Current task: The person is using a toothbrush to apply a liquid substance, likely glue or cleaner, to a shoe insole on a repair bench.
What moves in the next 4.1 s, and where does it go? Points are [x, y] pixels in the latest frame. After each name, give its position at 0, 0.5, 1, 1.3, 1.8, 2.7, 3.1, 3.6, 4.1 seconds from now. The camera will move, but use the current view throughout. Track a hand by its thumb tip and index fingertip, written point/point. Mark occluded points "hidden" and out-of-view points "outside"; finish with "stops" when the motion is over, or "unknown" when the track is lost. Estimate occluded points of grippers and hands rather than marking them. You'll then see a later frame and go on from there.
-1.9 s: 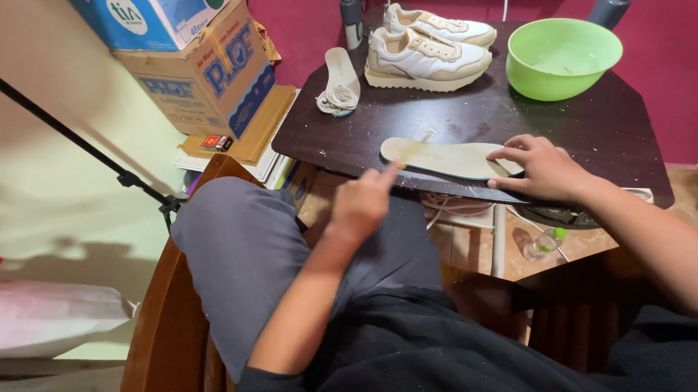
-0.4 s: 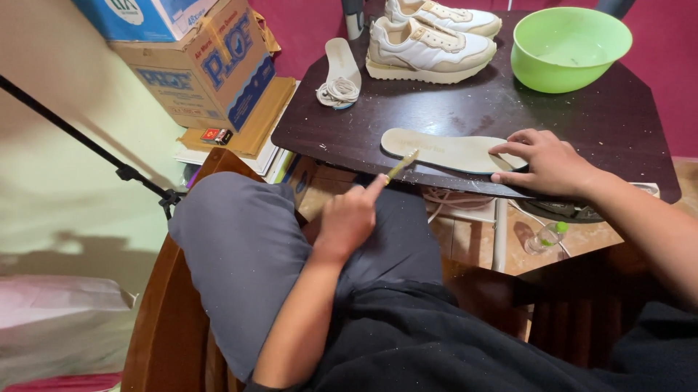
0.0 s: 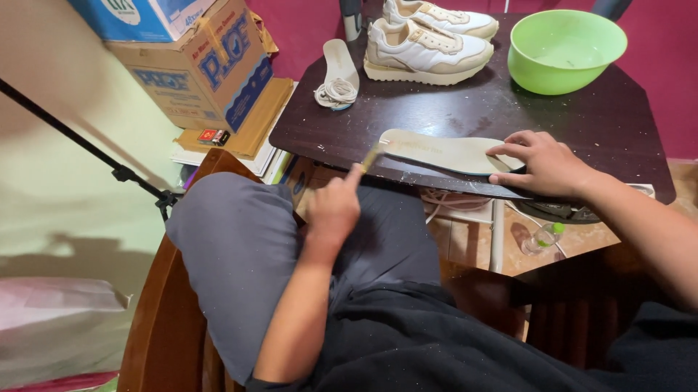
yellow toothbrush: [368, 162] [387, 166] [369, 160] [385, 166] [361, 153] [411, 154] [414, 168] [394, 157] [411, 166]
insole with beige top and blue underside: [455, 154] [455, 152] [454, 153] [453, 152] [453, 151] [447, 147] [432, 153] [438, 149] [439, 149]
left hand: [349, 191]/[362, 166] [356, 192]/[371, 164] [349, 189]/[364, 165] [359, 193]/[374, 168] [346, 187]/[352, 160] [378, 190]/[394, 161] [388, 202]/[406, 176] [372, 193]/[388, 166] [378, 197]/[397, 170]
right hand: [492, 180]/[487, 157] [492, 179]/[488, 157] [493, 180]/[488, 157] [493, 180]/[487, 157] [492, 180]/[486, 157] [484, 190]/[477, 147] [475, 189]/[480, 166] stops

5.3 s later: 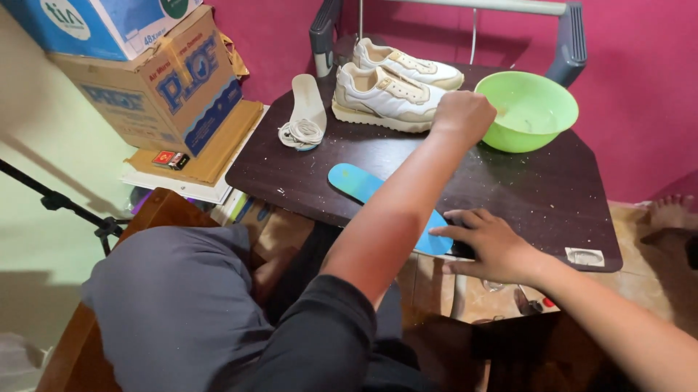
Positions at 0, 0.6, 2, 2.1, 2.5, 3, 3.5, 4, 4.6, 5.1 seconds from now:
yellow toothbrush: [499, 112] hidden [350, 215] [335, 207] [310, 198] [355, 214] [347, 205] [326, 194] [347, 201] [307, 191]
insole with beige top and blue underside: [382, 198] [386, 193] [400, 197] [401, 197] [406, 203] stops
left hand: [478, 109]/[473, 117] [495, 108]/[491, 117] [331, 245]/[341, 218] [324, 239]/[330, 214] [309, 226]/[307, 205] [328, 241]/[336, 214] [332, 227]/[335, 209] [322, 216]/[323, 201] [337, 218]/[340, 208] [310, 210]/[305, 210]
right hand: [444, 274]/[439, 235] [443, 268]/[440, 231] [440, 243]/[441, 220] [442, 243]/[443, 220] [448, 249]/[449, 220] stops

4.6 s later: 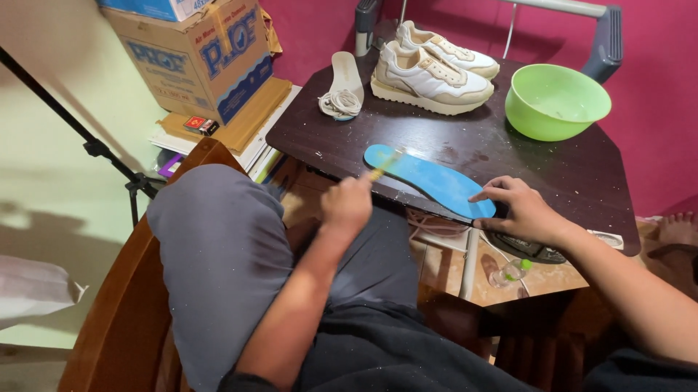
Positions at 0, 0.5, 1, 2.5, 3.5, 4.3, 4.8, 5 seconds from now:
yellow toothbrush: [377, 173] [341, 159] [386, 193] [426, 204] [387, 178] [412, 194] [380, 178] [394, 190]
left hand: [367, 188]/[369, 181] [343, 177]/[336, 179] [369, 204]/[369, 199] [398, 211]/[406, 201] [372, 193]/[378, 180] [377, 197]/[384, 192] [366, 193]/[369, 186] [371, 199]/[377, 186]

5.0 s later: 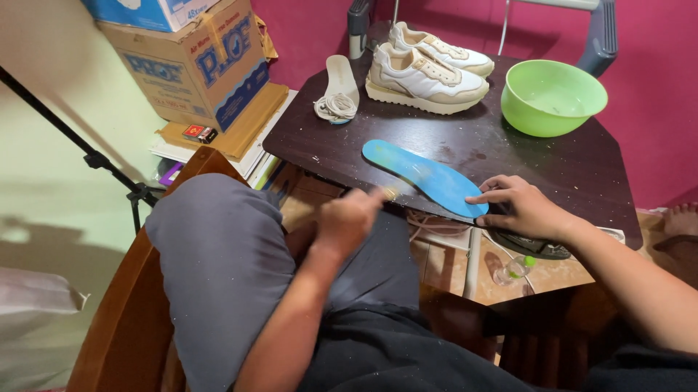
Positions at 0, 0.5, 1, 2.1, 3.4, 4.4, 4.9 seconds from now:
yellow toothbrush: [393, 192] [368, 180] [362, 166] [403, 195] [360, 171] [353, 179] [356, 136]
insole with beige top and blue underside: [425, 177] [426, 177] [426, 178] [426, 176] [426, 174] [425, 183] [425, 205]
left hand: [370, 202]/[375, 188] [356, 195]/[359, 190] [350, 183]/[353, 175] [379, 205]/[382, 195] [356, 194]/[357, 184] [399, 211]/[370, 210] [373, 181]/[358, 175]
right hand: [478, 225]/[471, 204] [479, 226]/[471, 204] [479, 226]/[471, 205] [477, 225]/[471, 204] [477, 225]/[470, 202] [454, 263]/[435, 228] [463, 236]/[452, 193]

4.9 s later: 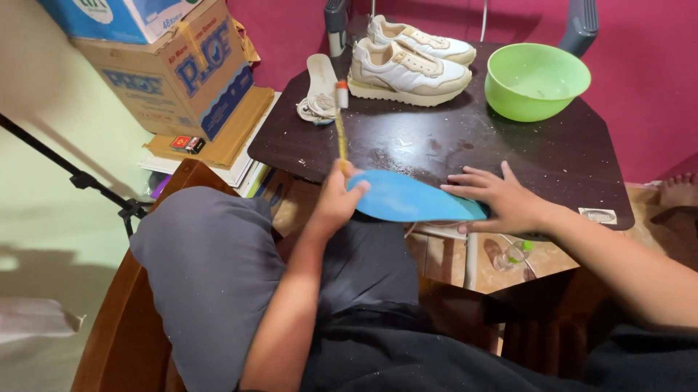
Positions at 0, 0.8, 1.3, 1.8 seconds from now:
yellow toothbrush: [341, 136] [424, 189] [360, 172] [396, 192]
insole with beige top and blue underside: [417, 200] [424, 169] stops
left hand: [362, 180]/[347, 175] [404, 211]/[405, 197] [355, 201]/[355, 183] [369, 210]/[376, 193]
right hand: [457, 229]/[443, 186] [456, 215]/[454, 186] stops

